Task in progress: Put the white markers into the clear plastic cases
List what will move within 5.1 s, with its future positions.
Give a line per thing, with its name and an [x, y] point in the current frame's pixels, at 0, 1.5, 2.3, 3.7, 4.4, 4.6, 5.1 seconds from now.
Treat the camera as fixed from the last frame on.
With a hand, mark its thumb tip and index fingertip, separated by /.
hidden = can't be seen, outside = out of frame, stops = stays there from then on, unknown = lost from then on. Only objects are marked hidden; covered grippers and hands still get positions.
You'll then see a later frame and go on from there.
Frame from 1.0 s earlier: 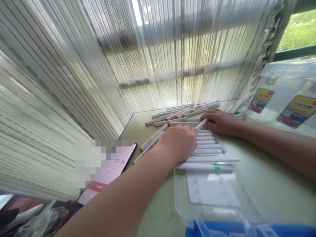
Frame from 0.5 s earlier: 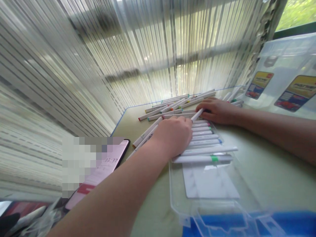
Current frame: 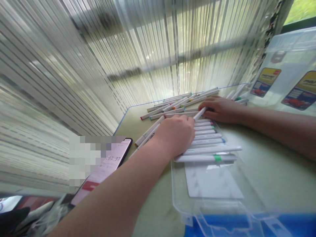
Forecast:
left hand: [194, 131]/[188, 126] [190, 126]/[187, 121] [189, 126]/[185, 122] [188, 125]/[184, 123] [188, 125]/[184, 124] [184, 124]/[182, 122] [193, 124]/[185, 126]
right hand: [201, 113]/[198, 113] [202, 113]/[199, 113] [201, 114]/[198, 114] [201, 112]/[198, 114] [202, 113]/[198, 113] [202, 112]/[198, 111] [203, 117]/[206, 118]

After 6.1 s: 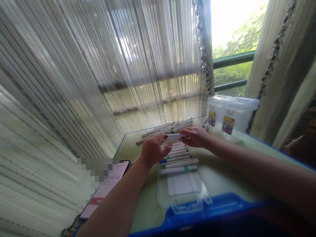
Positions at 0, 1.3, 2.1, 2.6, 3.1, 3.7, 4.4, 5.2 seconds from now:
white marker with brown cap: [174, 136] [191, 133] [207, 176] outside [205, 220] [205, 201] [237, 232] [230, 218]
left hand: [169, 143]/[166, 140] [167, 141]/[164, 144] [163, 165]/[163, 161] [173, 207]/[174, 184] [170, 209]/[172, 185] [169, 209]/[176, 192] [173, 209]/[176, 186] [172, 210]/[176, 186]
right hand: [181, 136]/[181, 136] [192, 136]/[188, 128] [194, 163]/[185, 153] [209, 182]/[195, 178] [206, 184]/[195, 181] [205, 179]/[196, 168] [209, 177]/[202, 173] [207, 180]/[198, 179]

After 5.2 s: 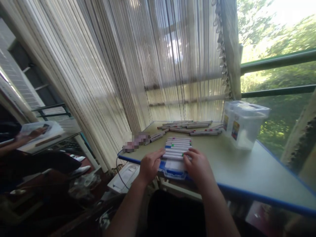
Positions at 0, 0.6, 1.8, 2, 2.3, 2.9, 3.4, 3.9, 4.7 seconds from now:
left hand: [159, 159]/[166, 152] [160, 159]/[166, 152] [157, 152]/[162, 147] [157, 152]/[163, 147] [158, 152]/[163, 148] [159, 140]/[162, 136] [156, 144]/[157, 142] [159, 138]/[163, 140] unknown
right hand: [186, 155]/[182, 155] [186, 155]/[183, 154] [185, 155]/[182, 151] [185, 156]/[182, 151] [180, 157]/[181, 150] [174, 168]/[179, 149] [174, 167]/[178, 151] [174, 163]/[179, 150] [177, 161]/[182, 149]

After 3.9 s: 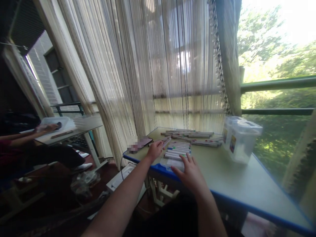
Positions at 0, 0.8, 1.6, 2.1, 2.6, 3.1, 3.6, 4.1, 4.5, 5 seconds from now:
white marker with black cap: [165, 143] hidden [157, 149] [154, 154] [174, 162] [179, 156] [178, 151] [186, 152] [184, 155] [182, 153]
right hand: [173, 167]/[179, 156] [176, 166]/[182, 155] [181, 163]/[187, 153] [181, 163]/[186, 152] [184, 160]/[181, 160] [188, 159]/[187, 156] [186, 159]/[185, 158] [189, 157]/[193, 149] [197, 155]/[196, 155] [195, 154]/[194, 152]

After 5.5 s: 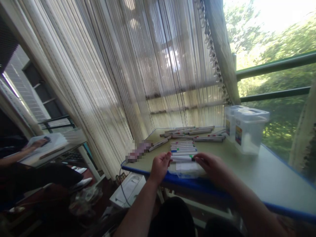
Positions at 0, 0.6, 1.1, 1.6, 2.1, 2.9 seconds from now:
left hand: [169, 151]/[169, 163] [171, 149]/[170, 158] [176, 155]/[173, 153] [173, 155]/[171, 155] stops
right hand: [194, 158]/[191, 160] [194, 159]/[190, 157] [198, 156]/[193, 152] [198, 155]/[194, 155] [196, 157]/[193, 158] [198, 158]/[194, 161]

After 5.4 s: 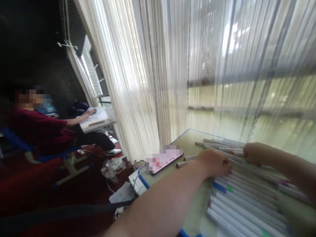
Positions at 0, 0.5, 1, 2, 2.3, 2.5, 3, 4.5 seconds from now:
white marker: hidden hidden [303, 189] outside outside outside [249, 236] outside

